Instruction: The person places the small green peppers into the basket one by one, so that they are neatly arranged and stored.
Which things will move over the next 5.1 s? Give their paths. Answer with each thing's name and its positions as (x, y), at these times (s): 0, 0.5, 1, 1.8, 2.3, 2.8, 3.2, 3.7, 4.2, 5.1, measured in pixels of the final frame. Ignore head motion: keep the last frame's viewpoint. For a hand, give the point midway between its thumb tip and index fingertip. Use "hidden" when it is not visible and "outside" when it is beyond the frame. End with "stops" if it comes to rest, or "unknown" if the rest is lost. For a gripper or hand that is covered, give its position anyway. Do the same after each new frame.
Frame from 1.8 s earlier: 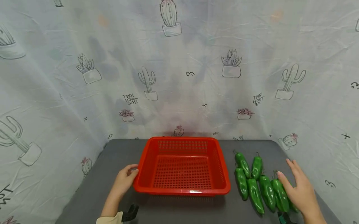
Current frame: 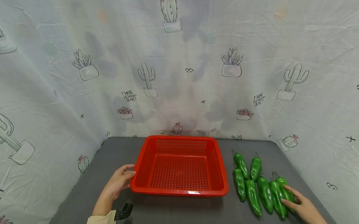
green pepper: (287, 194) (287, 194) (287, 195) (288, 194) (289, 195) (295, 190) (285, 177) (261, 160) (237, 146) (184, 141)
right hand: (282, 193) (282, 194) (283, 194) (281, 195) (286, 198) (293, 186) (285, 175) (263, 161) (238, 147) (181, 142)

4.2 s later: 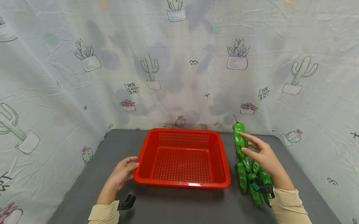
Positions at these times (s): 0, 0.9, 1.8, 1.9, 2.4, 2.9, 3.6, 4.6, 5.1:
green pepper: (241, 141) (187, 135) (160, 153) (158, 155) (158, 160) (158, 163) (158, 167) (158, 165) (157, 164)
right hand: (241, 142) (185, 135) (154, 153) (153, 155) (152, 161) (152, 165) (153, 168) (153, 162) (157, 157)

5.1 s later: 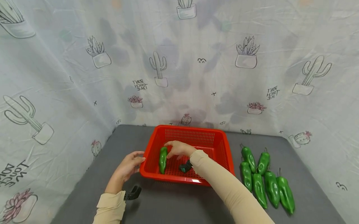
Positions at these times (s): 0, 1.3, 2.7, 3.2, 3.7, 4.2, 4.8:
green pepper: (286, 194) (286, 194) (286, 194) (284, 194) (285, 194) (287, 186) (273, 174)
right hand: (163, 153) (230, 137) (278, 187) (278, 187) (279, 186) (283, 178) (272, 167)

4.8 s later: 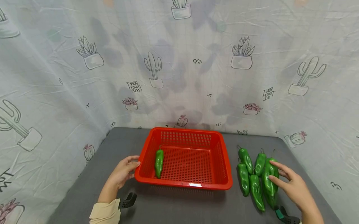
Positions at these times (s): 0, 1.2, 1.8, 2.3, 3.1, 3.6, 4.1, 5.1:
green pepper: (271, 177) (221, 151) (197, 142) (180, 140) (168, 152) (166, 157) (167, 158) (168, 163)
right hand: (270, 169) (221, 146) (194, 136) (177, 134) (162, 146) (160, 152) (160, 154) (163, 158)

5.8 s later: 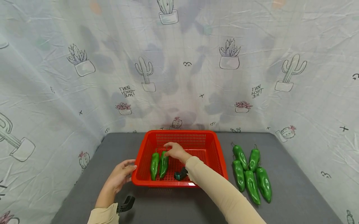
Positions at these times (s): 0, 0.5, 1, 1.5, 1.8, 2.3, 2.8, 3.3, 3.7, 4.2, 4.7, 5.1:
green pepper: (264, 184) (264, 184) (264, 184) (264, 184) (264, 184) (264, 184) (263, 185) (263, 185) (264, 186) (267, 181) (263, 173) (253, 168)
right hand: (161, 152) (175, 136) (224, 132) (266, 161) (264, 171) (257, 172) (257, 176) (256, 179) (258, 178) (262, 173) (259, 167) (250, 162)

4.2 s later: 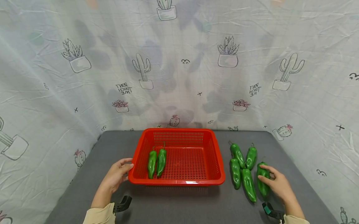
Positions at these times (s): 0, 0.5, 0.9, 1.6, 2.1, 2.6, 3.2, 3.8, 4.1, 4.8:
green pepper: (264, 180) (260, 172) (251, 167) (235, 153) (225, 148) (212, 146) (191, 143) (175, 146) (171, 150) (167, 157)
right hand: (259, 171) (256, 165) (247, 160) (232, 147) (222, 142) (208, 139) (187, 136) (169, 140) (165, 144) (160, 152)

